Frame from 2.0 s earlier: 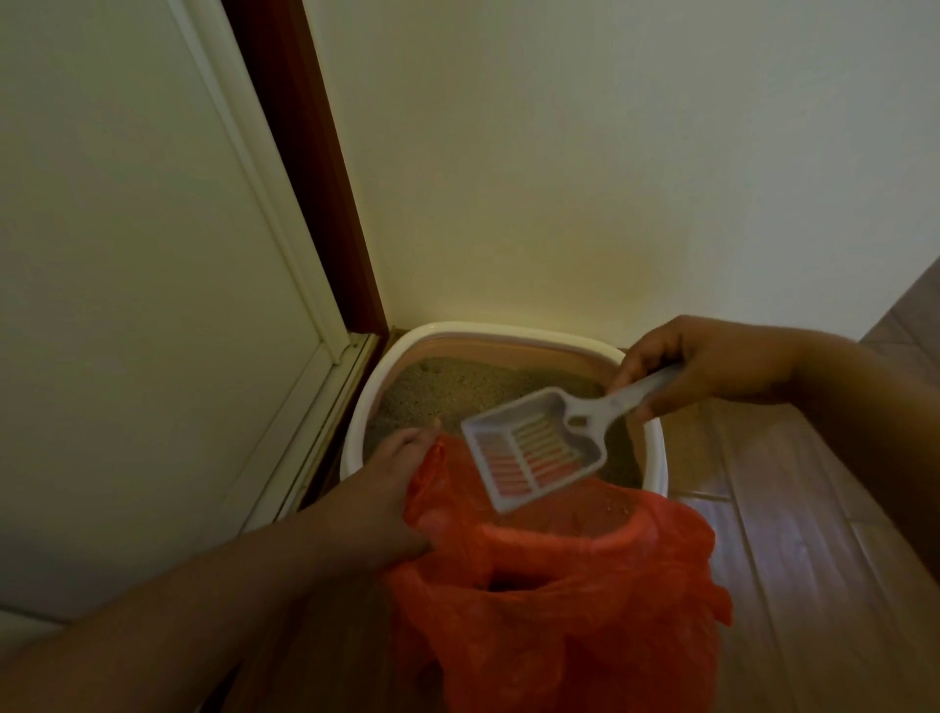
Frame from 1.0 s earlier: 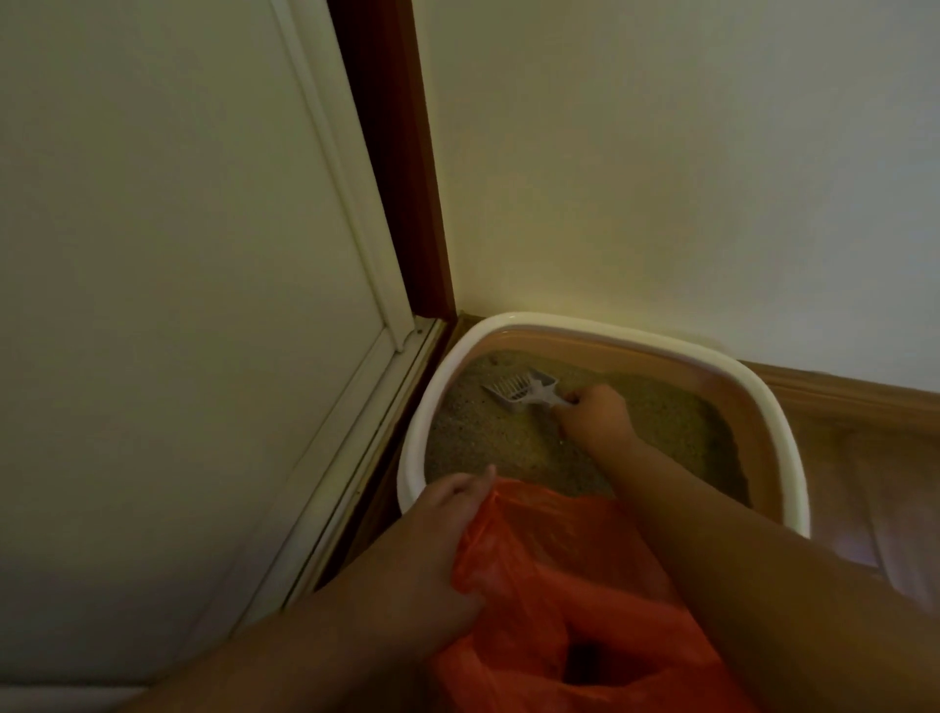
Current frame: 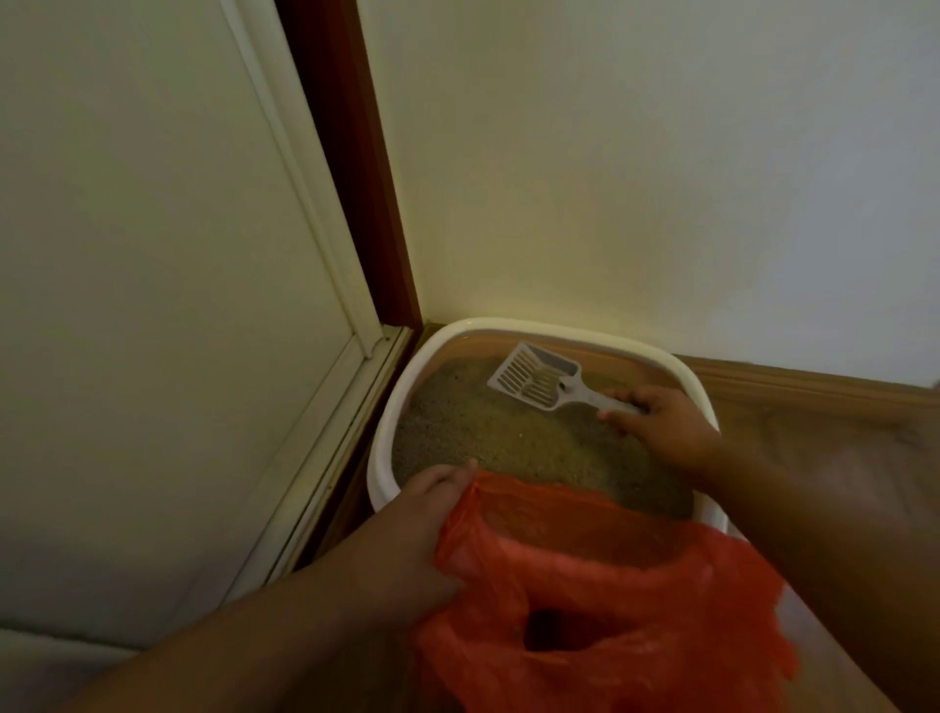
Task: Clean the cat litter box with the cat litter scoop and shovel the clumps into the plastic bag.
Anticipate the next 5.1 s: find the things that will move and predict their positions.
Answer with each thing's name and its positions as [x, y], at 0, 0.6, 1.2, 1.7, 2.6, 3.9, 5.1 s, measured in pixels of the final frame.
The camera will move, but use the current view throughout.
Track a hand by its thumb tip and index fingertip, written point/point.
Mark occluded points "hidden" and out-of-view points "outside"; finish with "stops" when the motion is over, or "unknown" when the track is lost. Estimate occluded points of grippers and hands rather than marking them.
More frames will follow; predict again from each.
gray slotted litter scoop: [562, 387] [630, 456] [610, 521] [648, 448] [671, 458] [669, 436] [651, 466]
red plastic bag: [599, 609] [612, 666] [607, 666] [607, 675] [621, 686] [609, 626] [601, 635]
left hand: [472, 577]/[479, 449] [491, 639]/[489, 436] [486, 629]/[486, 432] [464, 634]/[511, 595] [474, 637]/[530, 683] [482, 593]/[525, 586] [467, 602]/[510, 593]
right hand: [603, 414]/[598, 401] [706, 456]/[682, 426] [685, 491]/[645, 472] [720, 446]/[698, 415] [696, 446]/[678, 436] [685, 429]/[679, 415] [685, 458]/[665, 443]

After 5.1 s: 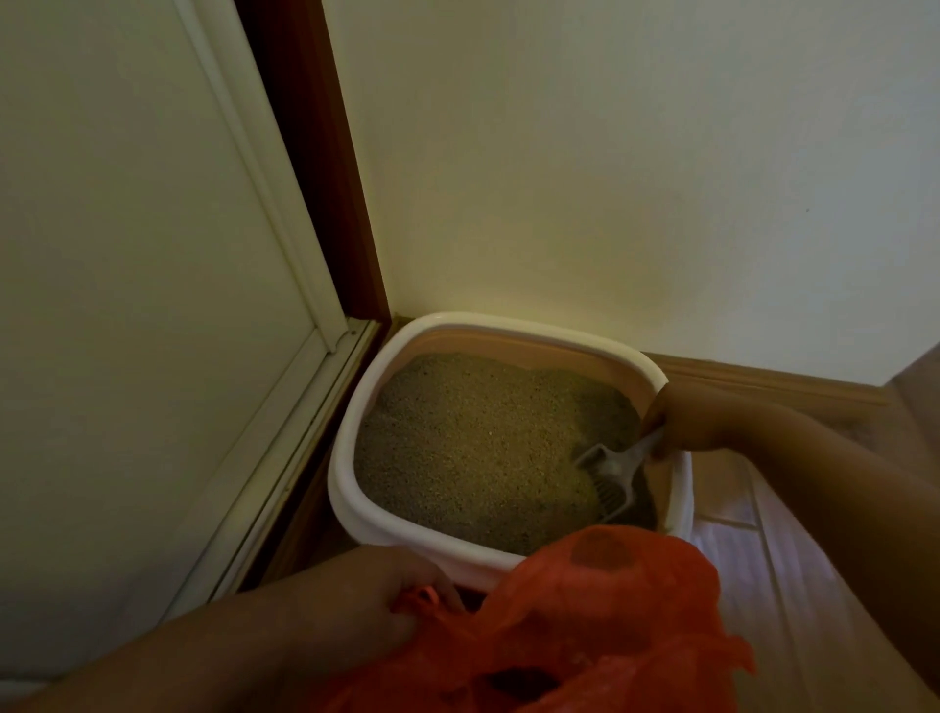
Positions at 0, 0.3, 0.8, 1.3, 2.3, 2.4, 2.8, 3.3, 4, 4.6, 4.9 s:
gray slotted litter scoop: [620, 465] [580, 485] [495, 500] [441, 487] [537, 428] [538, 430] [559, 418] [544, 434] [450, 425] [550, 390] [556, 422]
red plastic bag: [566, 644] [556, 649] [519, 654] [480, 651] [530, 654] [532, 655] [533, 656] [522, 665] [470, 651] [527, 645] [532, 651]
left hand: [428, 613]/[473, 602] [413, 614]/[462, 604] [384, 611]/[412, 601] [361, 600]/[394, 588] [401, 574]/[429, 567] [414, 570]/[439, 563] [417, 571]/[446, 561] [402, 583]/[431, 575] [375, 584]/[404, 580] [405, 566]/[427, 562] [417, 570]/[439, 566]
right hand: [653, 457]/[633, 442] [619, 486]/[608, 473] [528, 507]/[521, 491] [469, 496]/[468, 486] [582, 457]/[578, 435] [585, 457]/[582, 435] [605, 453]/[599, 429] [584, 450]/[584, 442] [473, 437]/[473, 437] [591, 415]/[590, 396] [599, 439]/[596, 427]

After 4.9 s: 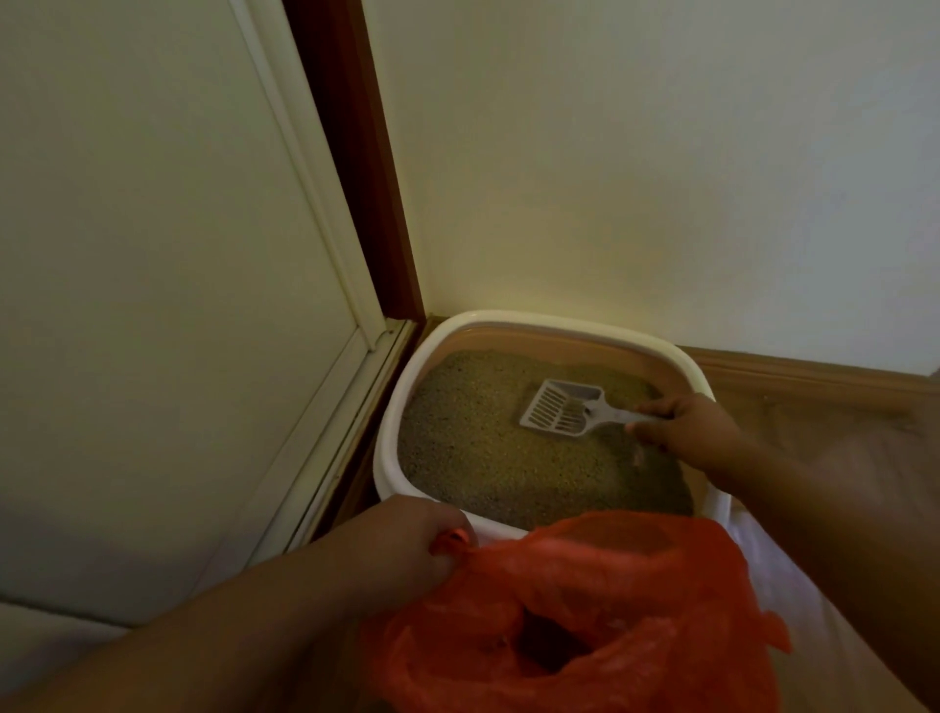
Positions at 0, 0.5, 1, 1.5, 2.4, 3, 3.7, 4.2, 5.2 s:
gray slotted litter scoop: [590, 413] [588, 425] [556, 419] [555, 384] [614, 403] [606, 539] [598, 535] [604, 507] [599, 405]
red plastic bag: [576, 622] [571, 617] [564, 610] [566, 623] [584, 650] [591, 637] [590, 628] [589, 627] [594, 608]
left hand: [464, 546]/[484, 543] [455, 544]/[477, 541] [442, 552]/[462, 548] [437, 552]/[458, 548] [438, 534]/[469, 547] [461, 536]/[480, 436] [461, 531]/[492, 436] [462, 521]/[487, 434] [470, 519]/[493, 436]
right hand: [633, 429]/[630, 417] [631, 435]/[626, 430] [585, 427]/[588, 434] [591, 410]/[593, 399] [688, 424]/[665, 396] [668, 497]/[633, 496] [648, 486]/[668, 509] [670, 475]/[627, 466] [658, 409]/[647, 397]

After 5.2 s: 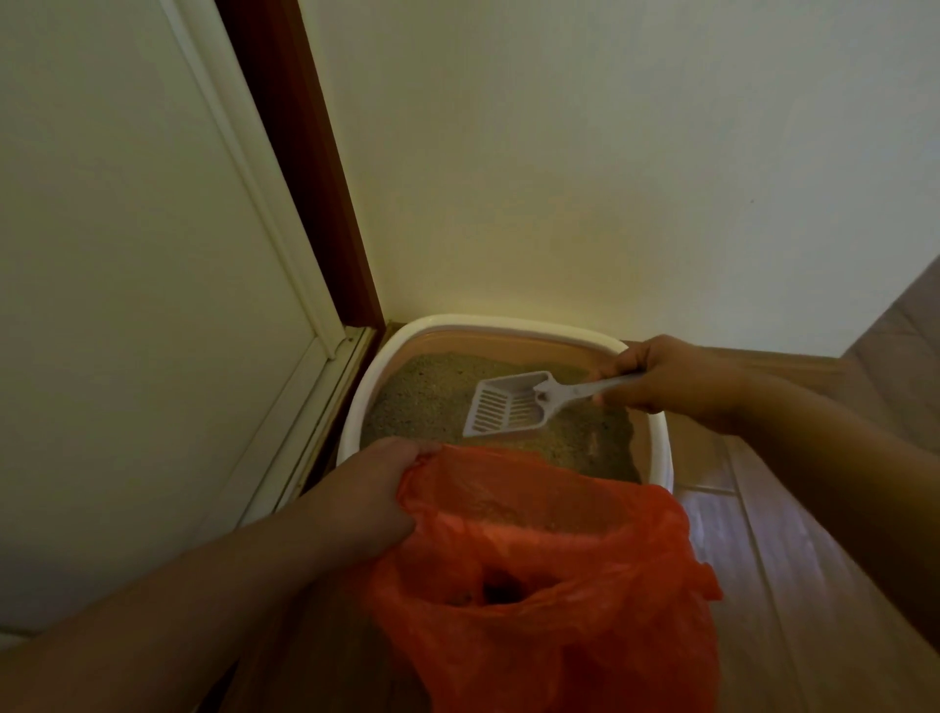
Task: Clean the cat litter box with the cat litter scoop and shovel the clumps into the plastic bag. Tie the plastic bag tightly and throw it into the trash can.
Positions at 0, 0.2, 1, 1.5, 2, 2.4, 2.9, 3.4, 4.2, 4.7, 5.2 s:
gray slotted litter scoop: [545, 397] [578, 413] [608, 447] [608, 447] [608, 447] [608, 447] [608, 447] [608, 447] [608, 447] [608, 447] hidden
red plastic bag: [546, 585] [546, 584] [560, 595] [574, 603] [607, 611] [626, 631] [616, 556] [663, 637] [660, 608] [682, 635] [724, 650]
left hand: [428, 512]/[448, 432] [437, 510]/[456, 434] [511, 469]/[524, 431] [520, 431]/[517, 435] [536, 326]/[541, 386] [752, 489]/[702, 386] [631, 341]/[656, 368] [659, 325]/[704, 392] [660, 348]/[637, 242] [781, 429]/[673, 271] [753, 350]/[789, 403]
right hand: [599, 398]/[589, 388] [611, 414]/[605, 409] [660, 481]/[663, 454] [707, 520]/[677, 507] [713, 462]/[720, 410] [743, 417]/[733, 341] [817, 312]/[740, 412] [830, 301]/[771, 332] [776, 352]/[725, 331] [860, 271]/[739, 308] [770, 330]/[647, 278]

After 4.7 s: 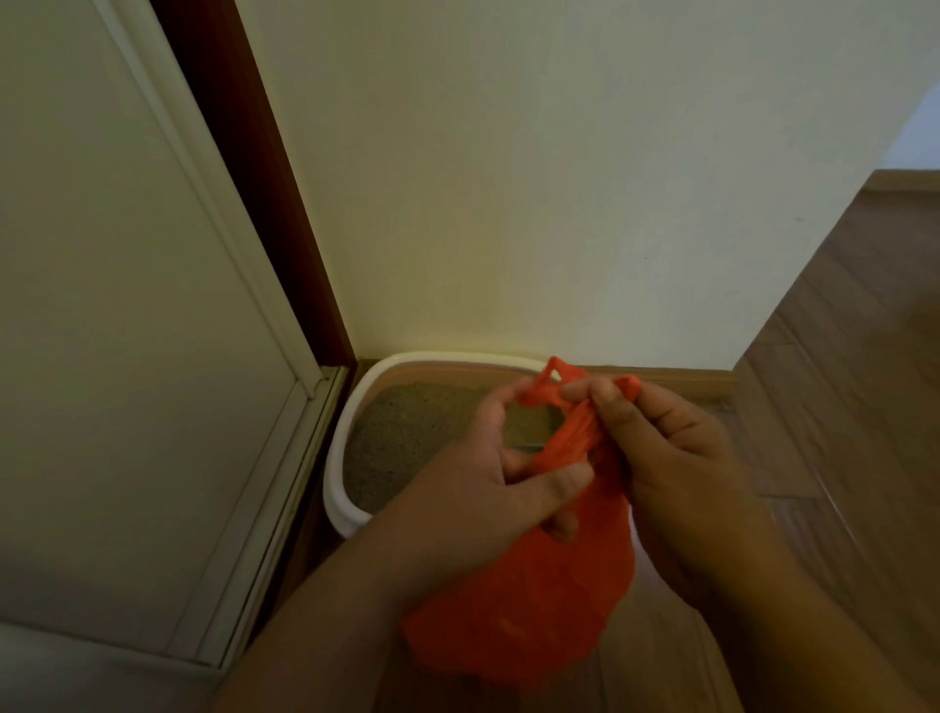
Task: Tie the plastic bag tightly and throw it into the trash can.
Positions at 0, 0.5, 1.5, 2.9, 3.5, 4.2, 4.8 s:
red plastic bag: [536, 576] [548, 578] [552, 572] [546, 566] [542, 568] [545, 522] [557, 551]
left hand: [586, 466]/[543, 370] [568, 428]/[593, 451] [523, 390]/[571, 420] [534, 446]/[555, 417] [555, 421]/[553, 405] [437, 380]/[464, 397] [462, 364]/[472, 341]
right hand: [611, 388]/[564, 404] [567, 423]/[515, 392] [628, 375]/[590, 458] [562, 462]/[572, 434] [572, 441]/[562, 412] [646, 407]/[618, 392] [551, 467]/[549, 417]

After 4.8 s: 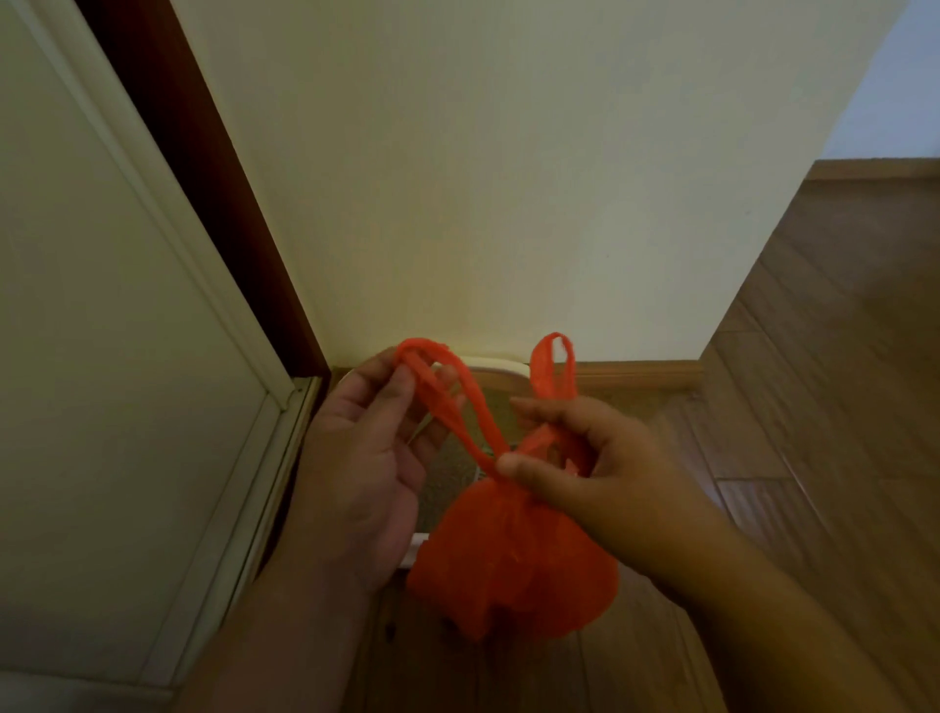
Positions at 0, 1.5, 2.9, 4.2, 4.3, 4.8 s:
red plastic bag: [514, 548] [488, 525] [501, 540] [508, 567] [512, 567] [521, 566]
left hand: [415, 371]/[425, 348] [401, 376]/[441, 417] [406, 369]/[448, 414] [525, 431]/[538, 403] [527, 428]/[533, 403] [503, 406]/[520, 435]
right hand: [506, 467]/[505, 418] [541, 430]/[660, 316] [637, 371]/[622, 371] [519, 411]/[547, 369] [522, 413]/[560, 379] [519, 443]/[512, 399]

